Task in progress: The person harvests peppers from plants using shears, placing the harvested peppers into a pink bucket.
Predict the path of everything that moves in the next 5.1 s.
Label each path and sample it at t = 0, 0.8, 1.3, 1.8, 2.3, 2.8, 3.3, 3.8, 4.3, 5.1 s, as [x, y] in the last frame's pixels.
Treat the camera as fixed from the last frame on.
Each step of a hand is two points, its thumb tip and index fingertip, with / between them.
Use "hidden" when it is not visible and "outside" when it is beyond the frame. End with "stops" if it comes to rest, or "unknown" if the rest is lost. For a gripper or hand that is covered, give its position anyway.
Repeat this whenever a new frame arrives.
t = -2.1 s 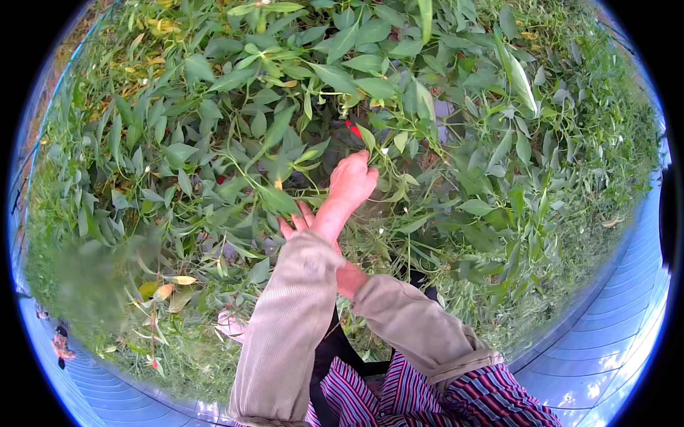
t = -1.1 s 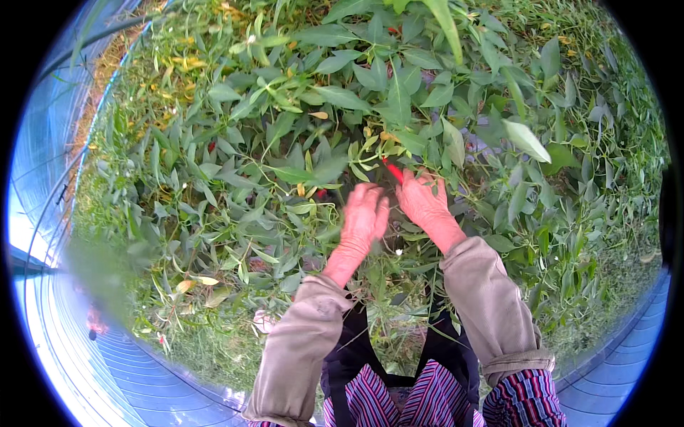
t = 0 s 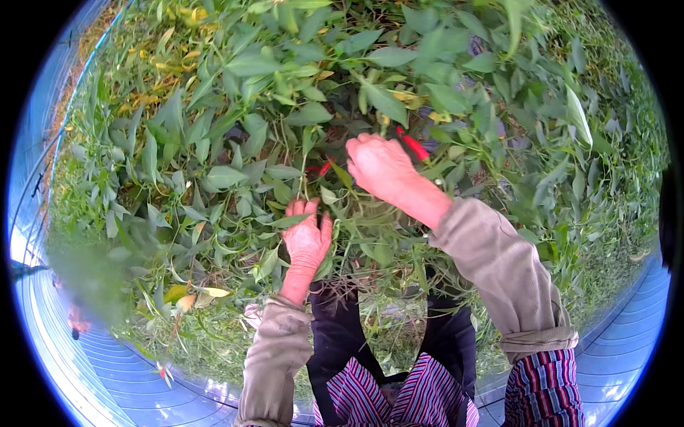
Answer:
bunch of red and green peppers: [324, 169] hidden hidden [356, 153] [299, 262] [290, 264] [300, 270] [356, 282] [421, 179] [418, 159]
left hand: [323, 216]/[314, 200] [332, 222]/[323, 199] [332, 224]/[323, 199] [310, 221]/[300, 203] [291, 176]/[292, 164] [306, 179]/[307, 171] [321, 173]/[316, 166] [367, 225]/[369, 215] [372, 236]/[373, 226] [389, 190]/[394, 185]
right hand: [356, 165]/[359, 156] [316, 179]/[327, 180] [316, 176]/[324, 179] [323, 166]/[324, 172] [313, 256]/[313, 226] [307, 249]/[305, 234] [315, 258]/[306, 231] [352, 289]/[357, 278] [409, 209]/[414, 188] [426, 189]/[434, 176]

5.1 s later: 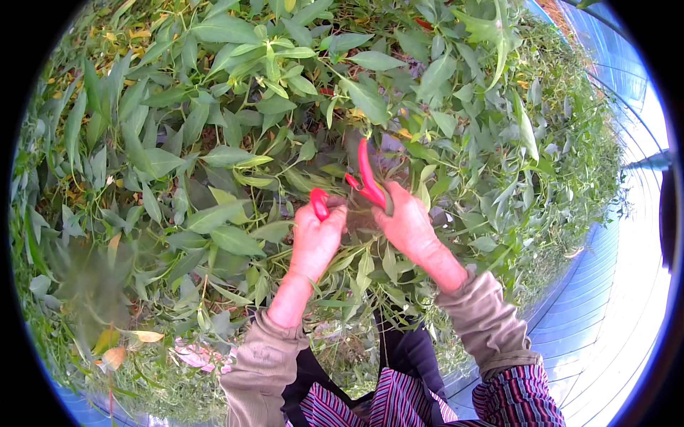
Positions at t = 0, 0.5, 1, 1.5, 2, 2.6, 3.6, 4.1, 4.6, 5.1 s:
bunch of red and green peppers: [368, 176] [460, 237] [473, 264] [308, 194] [316, 200] [285, 334] [437, 313] [447, 323] [452, 326] [455, 321]
bunch of green, yellow and orange-red peppers: hidden hidden hidden hidden hidden [457, 191] [460, 194] [446, 203] [494, 277] [445, 132]
left hand: [342, 208]/[344, 202] [433, 246]/[414, 218] [503, 311]/[483, 252] [352, 200]/[347, 200] [349, 212]/[344, 211] [343, 332]/[326, 322] [421, 309]/[421, 301] [432, 319]/[430, 316] stops
right hand: [379, 207]/[386, 193] [429, 258]/[434, 250] [441, 303]/[465, 256] [526, 48]/[524, 45] [394, 26]/[374, 29] [454, 275]/[446, 258] [503, 243]/[484, 222] [471, 230]/[480, 219] [478, 277]/[486, 279] [477, 158]/[475, 141]

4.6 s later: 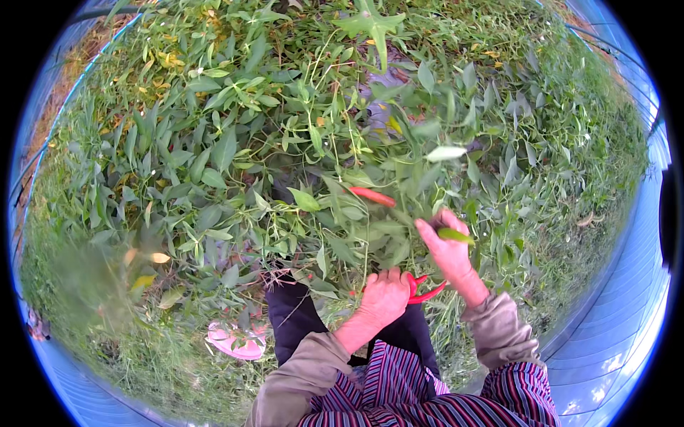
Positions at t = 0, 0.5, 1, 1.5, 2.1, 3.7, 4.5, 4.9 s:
bunch of red and green peppers: [421, 289] [428, 286] [416, 286] [413, 288] [412, 294] [415, 289] [400, 285] [401, 282]
bunch of green, yellow and orange-red peppers: [453, 235] [381, 112] [406, 111] [371, 208] [428, 260] hidden hidden hidden
left hand: [402, 287]/[399, 280] [407, 287]/[404, 282] [399, 286]/[396, 281] [398, 287]/[393, 280] [401, 290]/[396, 286] [400, 294]/[398, 285] [387, 285]/[383, 280] [386, 284]/[384, 276]
right hand: [420, 228]/[433, 232] [394, 122]/[393, 110] [397, 137]/[401, 130] [385, 221]/[386, 206] [410, 277]/[416, 258] [350, 182]/[349, 173] [361, 190]/[365, 184] [358, 185]/[364, 179]

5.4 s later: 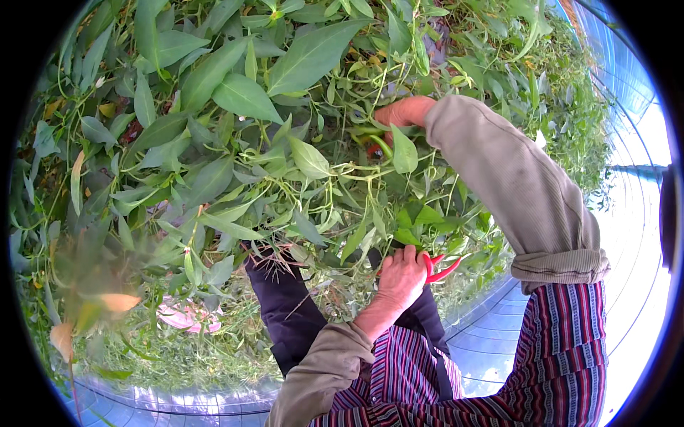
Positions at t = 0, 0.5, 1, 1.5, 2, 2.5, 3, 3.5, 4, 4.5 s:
bunch of red and green peppers: [436, 268] [432, 268] [417, 271] [375, 327] outside outside outside outside outside outside
bunch of green, yellow and orange-red peppers: [374, 143] [348, 146] [468, 84] [474, 226] [577, 273] [569, 403] [545, 426] [536, 419] outside hidden
left hand: [418, 270]/[416, 259] [417, 270]/[414, 264] [400, 277]/[401, 267] [388, 342]/[382, 338] outside [525, 420]/[534, 407] outside/[535, 395] outside/[540, 388] outside/[531, 421] outside
right hand: [385, 149]/[379, 138] [386, 146]/[377, 133] [445, 102]/[443, 89] [457, 250]/[454, 222] [568, 308]/[571, 257] [543, 425]/[561, 389] outside/[543, 402] outside/[527, 396] outside/[530, 416] outside

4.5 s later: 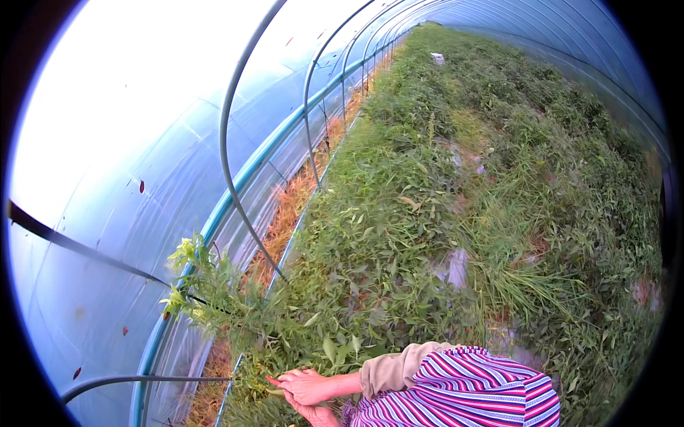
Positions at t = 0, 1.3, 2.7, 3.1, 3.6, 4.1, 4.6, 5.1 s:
bunch of red and green peppers: [278, 389] [266, 400] [275, 382] [262, 374] [271, 368] [261, 366] [298, 386] outside
left hand: [288, 382]/[292, 372] [238, 407]/[239, 395] [244, 397]/[249, 375] [237, 388]/[237, 368] [259, 375]/[264, 354] [251, 381]/[261, 357] [268, 415]/[267, 399] outside
right hand: [287, 393]/[281, 382] [312, 345]/[320, 353] [332, 306]/[338, 305] [284, 381]/[270, 344] [315, 377]/[311, 372] [373, 282]/[371, 287] [337, 326]/[338, 322] [332, 370]/[335, 367]

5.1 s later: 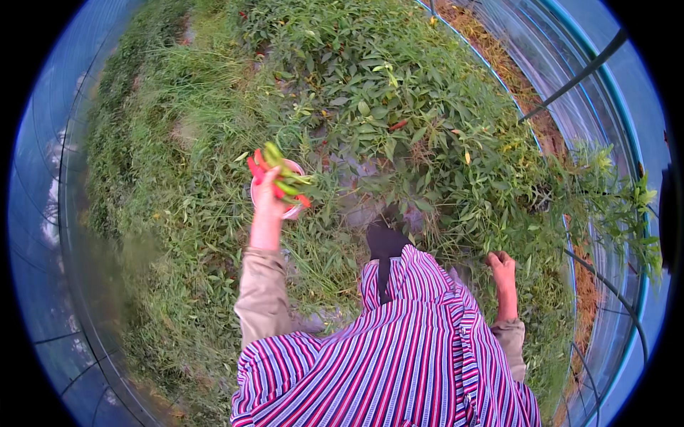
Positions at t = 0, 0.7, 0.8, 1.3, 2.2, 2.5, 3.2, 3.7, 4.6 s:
bunch of red and green peppers: [278, 177] [292, 184] stops
dull dark red pepper: [399, 125] [399, 125] [399, 125] [399, 125] [401, 129] [417, 146] [422, 178] [415, 191] hidden
leafy pepper plant branch: hidden [468, 144] [468, 144] [468, 144] [405, 101] [419, 112] [429, 139] [435, 154] [444, 122]
left hand: [279, 168]/[283, 163] [356, 173]/[353, 174] [370, 174]/[367, 174] [328, 209]/[328, 208] [320, 202]/[320, 205] [325, 186]/[327, 189] [363, 159]/[367, 152] [391, 196]/[394, 185] [424, 151]/[418, 129]
right hand: [492, 254]/[490, 255] [481, 299]/[478, 299] [481, 299]/[478, 300] [469, 276]/[465, 278] [418, 120]/[415, 125] [426, 132]/[420, 135] [427, 166]/[418, 165] [422, 178]/[413, 183] [404, 183]/[403, 182]

